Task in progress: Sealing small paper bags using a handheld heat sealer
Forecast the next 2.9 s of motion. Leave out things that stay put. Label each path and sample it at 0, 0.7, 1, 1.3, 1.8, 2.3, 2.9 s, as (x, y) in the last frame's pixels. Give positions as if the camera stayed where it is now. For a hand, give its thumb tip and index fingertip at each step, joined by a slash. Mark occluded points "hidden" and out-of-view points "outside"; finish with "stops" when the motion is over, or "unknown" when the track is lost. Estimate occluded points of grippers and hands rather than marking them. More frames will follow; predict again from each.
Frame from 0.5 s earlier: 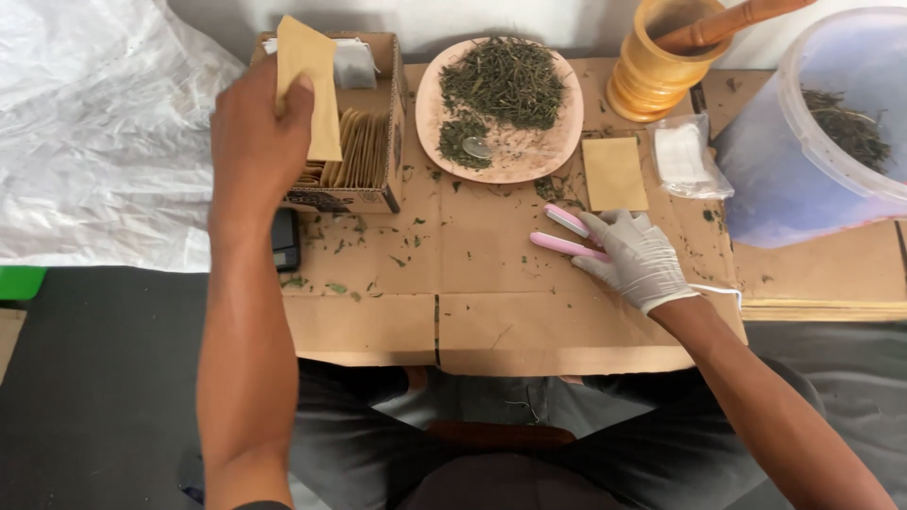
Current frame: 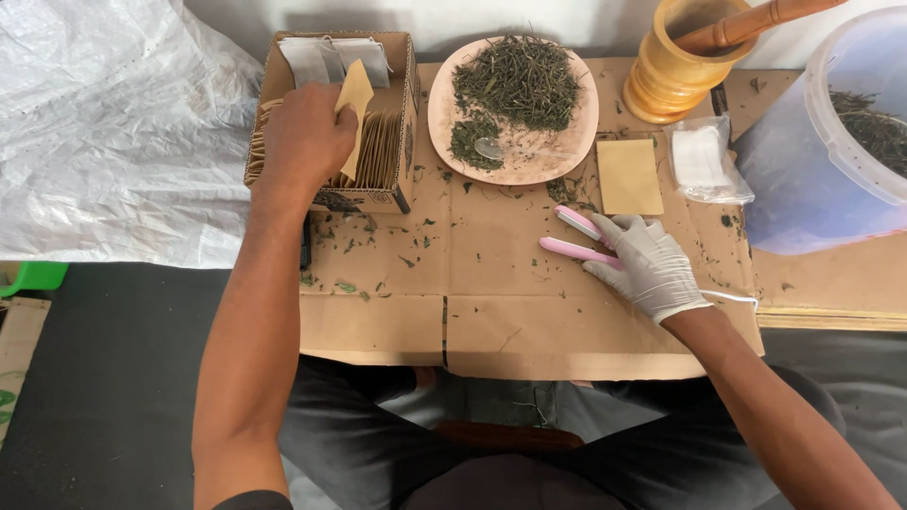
left hand: (346, 108)/(340, 129) (351, 114)/(352, 122) (354, 116)/(354, 116) (356, 121)/(349, 129) (363, 127)/(365, 69) (389, 116)/(370, 71) (406, 134)/(366, 73)

